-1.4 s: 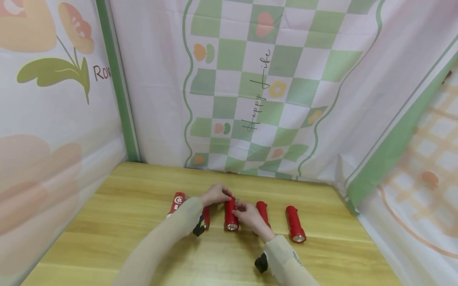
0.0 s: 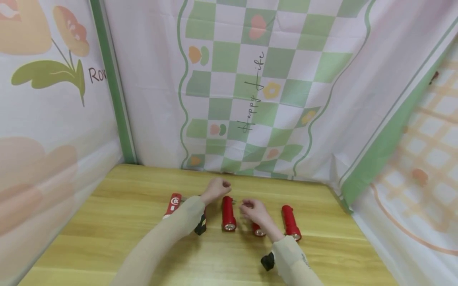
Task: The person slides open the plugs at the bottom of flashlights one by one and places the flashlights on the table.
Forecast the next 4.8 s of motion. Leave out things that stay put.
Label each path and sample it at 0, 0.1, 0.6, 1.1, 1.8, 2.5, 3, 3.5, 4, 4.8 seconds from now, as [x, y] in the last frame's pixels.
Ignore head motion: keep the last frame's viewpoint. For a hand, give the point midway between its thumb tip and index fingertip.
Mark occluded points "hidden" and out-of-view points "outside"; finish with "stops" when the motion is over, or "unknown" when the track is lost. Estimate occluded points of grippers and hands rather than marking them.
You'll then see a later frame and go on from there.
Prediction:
left hand: [240, 187] [244, 188] [258, 193] [262, 200] [265, 202] [266, 205] [267, 208] [267, 208] [266, 201] [268, 196]
right hand: [251, 204] [253, 203] [263, 203] [268, 204] [274, 206] [272, 213] [271, 214] [270, 214] [269, 210] [268, 208]

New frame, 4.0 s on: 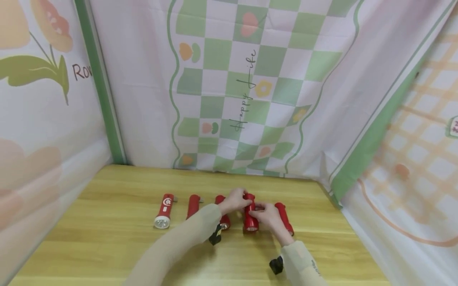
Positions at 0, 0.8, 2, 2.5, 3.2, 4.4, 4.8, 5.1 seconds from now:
left hand: [259, 199] [261, 194] [256, 194] [255, 195] [253, 196] [249, 199] stops
right hand: [262, 209] [261, 206] [259, 204] [255, 206] [253, 208] stops

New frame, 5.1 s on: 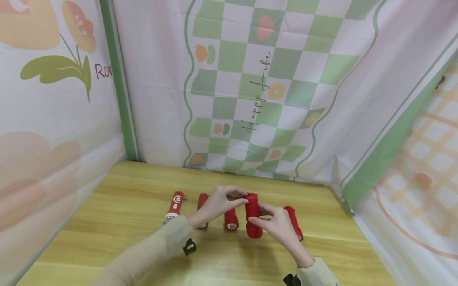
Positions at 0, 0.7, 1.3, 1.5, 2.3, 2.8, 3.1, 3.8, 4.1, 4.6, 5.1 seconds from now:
left hand: [258, 199] [258, 199] [258, 199] [258, 198] [260, 198] [260, 198] [263, 197] [268, 195] stops
right hand: [260, 211] [257, 210] [256, 210] [256, 209] [256, 211] [258, 210] [259, 210] [265, 208] stops

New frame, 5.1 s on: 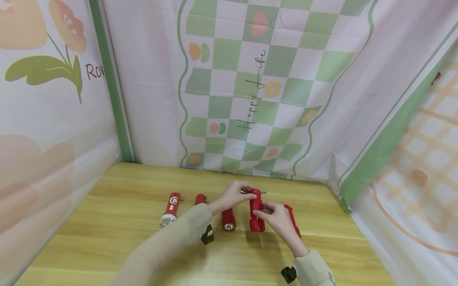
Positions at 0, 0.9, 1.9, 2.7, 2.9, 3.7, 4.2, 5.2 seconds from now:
left hand: [267, 193] [264, 194] [265, 195] [265, 197] [264, 198] [261, 200] stops

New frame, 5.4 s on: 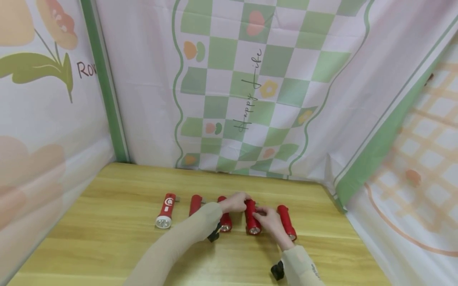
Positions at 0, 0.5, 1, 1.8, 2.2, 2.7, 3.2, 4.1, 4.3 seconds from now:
right hand: [264, 211] [266, 210] [271, 209] [278, 209] [280, 209] [282, 209] [286, 211] [295, 209] [297, 210]

